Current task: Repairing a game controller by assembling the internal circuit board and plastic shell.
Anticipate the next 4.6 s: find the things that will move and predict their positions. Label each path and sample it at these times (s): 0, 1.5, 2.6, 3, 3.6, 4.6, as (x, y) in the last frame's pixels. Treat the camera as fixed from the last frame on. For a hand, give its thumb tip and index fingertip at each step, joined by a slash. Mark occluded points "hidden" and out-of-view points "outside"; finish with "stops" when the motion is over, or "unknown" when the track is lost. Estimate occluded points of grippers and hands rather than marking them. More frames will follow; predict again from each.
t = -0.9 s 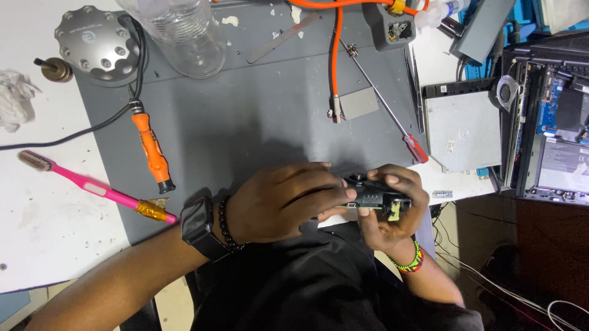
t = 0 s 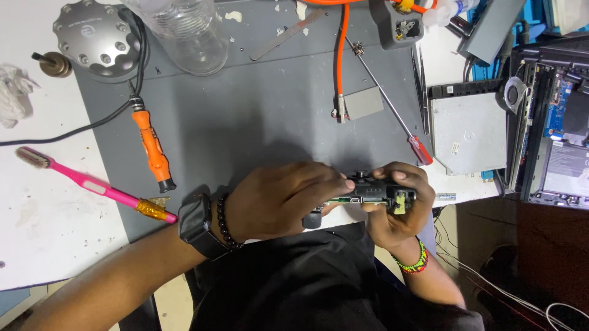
opened black game controller with green circuit board: (359, 194) (360, 170) (364, 174) stops
left hand: (334, 196)/(349, 185) (310, 189)/(357, 160) (326, 181)/(335, 166) (328, 181)/(335, 159) (333, 186)/(336, 162) (322, 171)/(336, 165)
right hand: (366, 202)/(399, 175) (366, 176)/(367, 142) (382, 180)/(384, 138) (380, 179)/(384, 138) (409, 174)/(381, 140) (396, 181)/(388, 139)

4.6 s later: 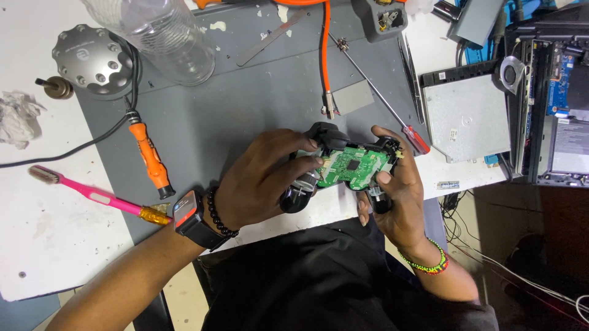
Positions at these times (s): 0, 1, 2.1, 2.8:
opened black game controller with green circuit board: (346, 166) (349, 176) (365, 209) (368, 206)
left hand: (304, 168)/(316, 161) (315, 177)/(321, 172) (314, 226)/(310, 228) (313, 220)/(313, 197)
right hand: (377, 172)/(371, 132) (384, 173)/(379, 147) (394, 208)/(395, 185) (378, 210)/(405, 182)

